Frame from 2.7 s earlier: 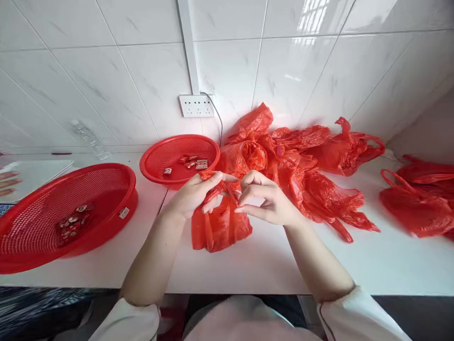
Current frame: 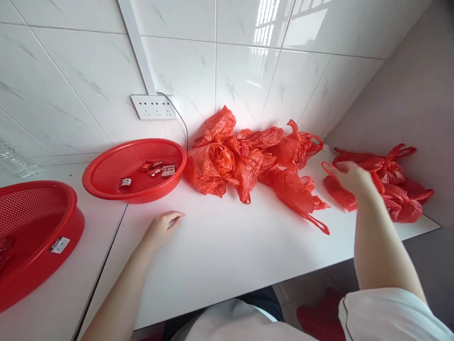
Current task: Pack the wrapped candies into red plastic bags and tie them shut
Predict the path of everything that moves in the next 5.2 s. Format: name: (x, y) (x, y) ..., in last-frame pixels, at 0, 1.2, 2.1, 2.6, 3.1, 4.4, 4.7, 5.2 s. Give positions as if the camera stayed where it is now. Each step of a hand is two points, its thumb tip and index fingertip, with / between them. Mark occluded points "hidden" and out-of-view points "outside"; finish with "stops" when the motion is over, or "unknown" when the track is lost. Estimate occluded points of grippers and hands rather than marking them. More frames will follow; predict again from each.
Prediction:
red plastic bag: (294, 192) (198, 222) (207, 197) (187, 221) (198, 218) (195, 238) (194, 240) (177, 246)
left hand: (183, 218)/(186, 217) (155, 211)/(160, 211) (173, 222)/(172, 222) (175, 217)/(176, 224) (180, 226)/(194, 224) (184, 238)/(194, 217) (165, 257)/(190, 223) (173, 215)/(183, 202)
right hand: (324, 170)/(324, 169) (234, 214)/(235, 224) (243, 166)/(253, 186) (210, 227)/(204, 230) (206, 226)/(204, 219) (220, 240)/(204, 216) (219, 241)/(205, 215) (200, 238)/(191, 220)

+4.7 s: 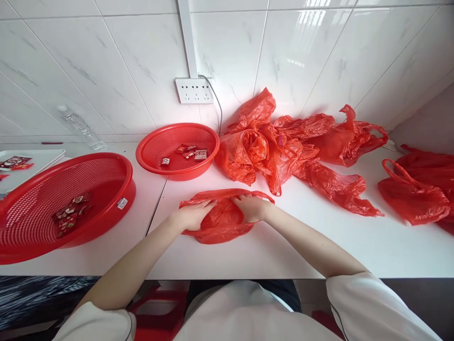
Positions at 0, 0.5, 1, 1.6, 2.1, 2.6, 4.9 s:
red plastic bag: (223, 216) (213, 216) (211, 218) (211, 218) (218, 206) (217, 205) (206, 207)
red plastic basket: (177, 151) (177, 151) (186, 138) (223, 136) (216, 134) hidden (54, 204)
bunch of wrapped candies: (188, 153) (188, 153) (196, 136) (235, 174) (232, 170) (219, 202) (219, 202)
left hand: (195, 226)/(217, 202) (206, 190)/(215, 180) (181, 179)/(191, 179) (189, 218)/(175, 210) (192, 182)/(191, 185) (192, 183)/(190, 183) (163, 196)/(162, 196)
right hand: (244, 223)/(231, 197) (228, 216)/(219, 199) (228, 175)/(228, 165) (264, 167)/(263, 164) (263, 169)/(264, 171) unknown

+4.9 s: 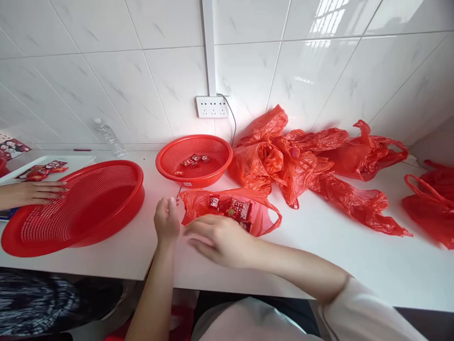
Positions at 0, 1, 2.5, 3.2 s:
red plastic bag: (231, 210) (259, 203) (268, 186) (268, 167)
left hand: (183, 200)/(181, 200) (264, 172)/(262, 163) (252, 183)/(268, 182) (223, 171)/(218, 187)
right hand: (191, 240)/(184, 229) (260, 162)/(250, 161) (260, 174)/(250, 165) (286, 159)/(278, 166)

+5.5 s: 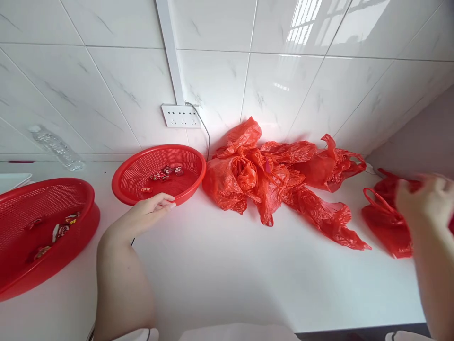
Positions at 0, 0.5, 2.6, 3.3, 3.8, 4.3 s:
red plastic bag: (326, 215) (326, 215) (252, 253) (219, 236) (206, 243) (203, 241)
left hand: (175, 204)/(175, 202) (186, 206)/(187, 202) unknown

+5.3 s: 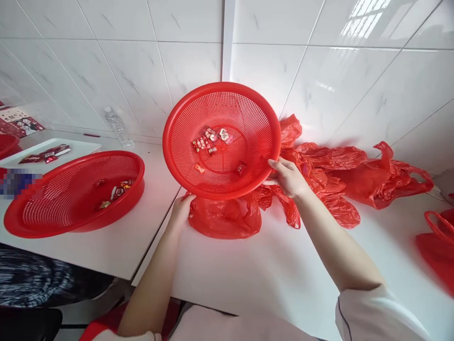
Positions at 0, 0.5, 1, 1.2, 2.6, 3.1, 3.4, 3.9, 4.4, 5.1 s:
red plastic bag: (225, 216) (225, 216) (220, 217) (220, 216) (220, 216) (218, 210) (220, 215) (230, 201) (246, 217) (233, 215)
red plastic basket: (77, 193) (77, 193) (77, 193) (77, 193) hidden (192, 156) stops
red plastic basket: (222, 140) (232, 156) (240, 133) (288, 103) (75, 209) (92, 196) stops
bunch of wrapped candies: (211, 141) (231, 179) (222, 212) (222, 212) (222, 212) (222, 212) (223, 212) hidden hidden hidden
left hand: (197, 195)/(197, 198) (196, 191)/(195, 192) (184, 187)/(185, 190) (156, 186)/(136, 179) unknown
right hand: (268, 161)/(263, 163) (286, 196)/(281, 198) (293, 200)/(292, 202) (306, 179)/(298, 179) (122, 220)/(116, 218) (208, 243)/(203, 247) (253, 226)/(242, 222) (285, 163)/(281, 162) (257, 184)/(240, 183) (260, 189)/(265, 192)

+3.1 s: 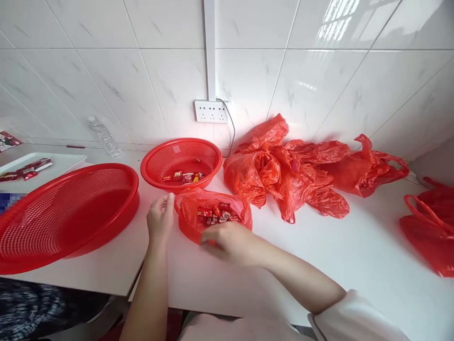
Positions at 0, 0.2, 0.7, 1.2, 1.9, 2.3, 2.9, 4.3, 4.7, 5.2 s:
red plastic bag: (214, 214) (217, 219) (224, 203) (240, 217) (229, 218) (230, 216) (240, 210) (235, 219) (236, 223) hidden
left hand: (172, 195)/(174, 198) (186, 202)/(184, 206) (195, 166)/(194, 152) unknown
right hand: (206, 248)/(201, 253) (250, 226)/(239, 223) (273, 162)/(270, 161) (247, 184)/(231, 185) (252, 189)/(258, 191) (256, 197)/(264, 198) (247, 179)/(234, 175) (240, 219)/(234, 211) (246, 221)/(241, 221) (402, 196)/(409, 202)

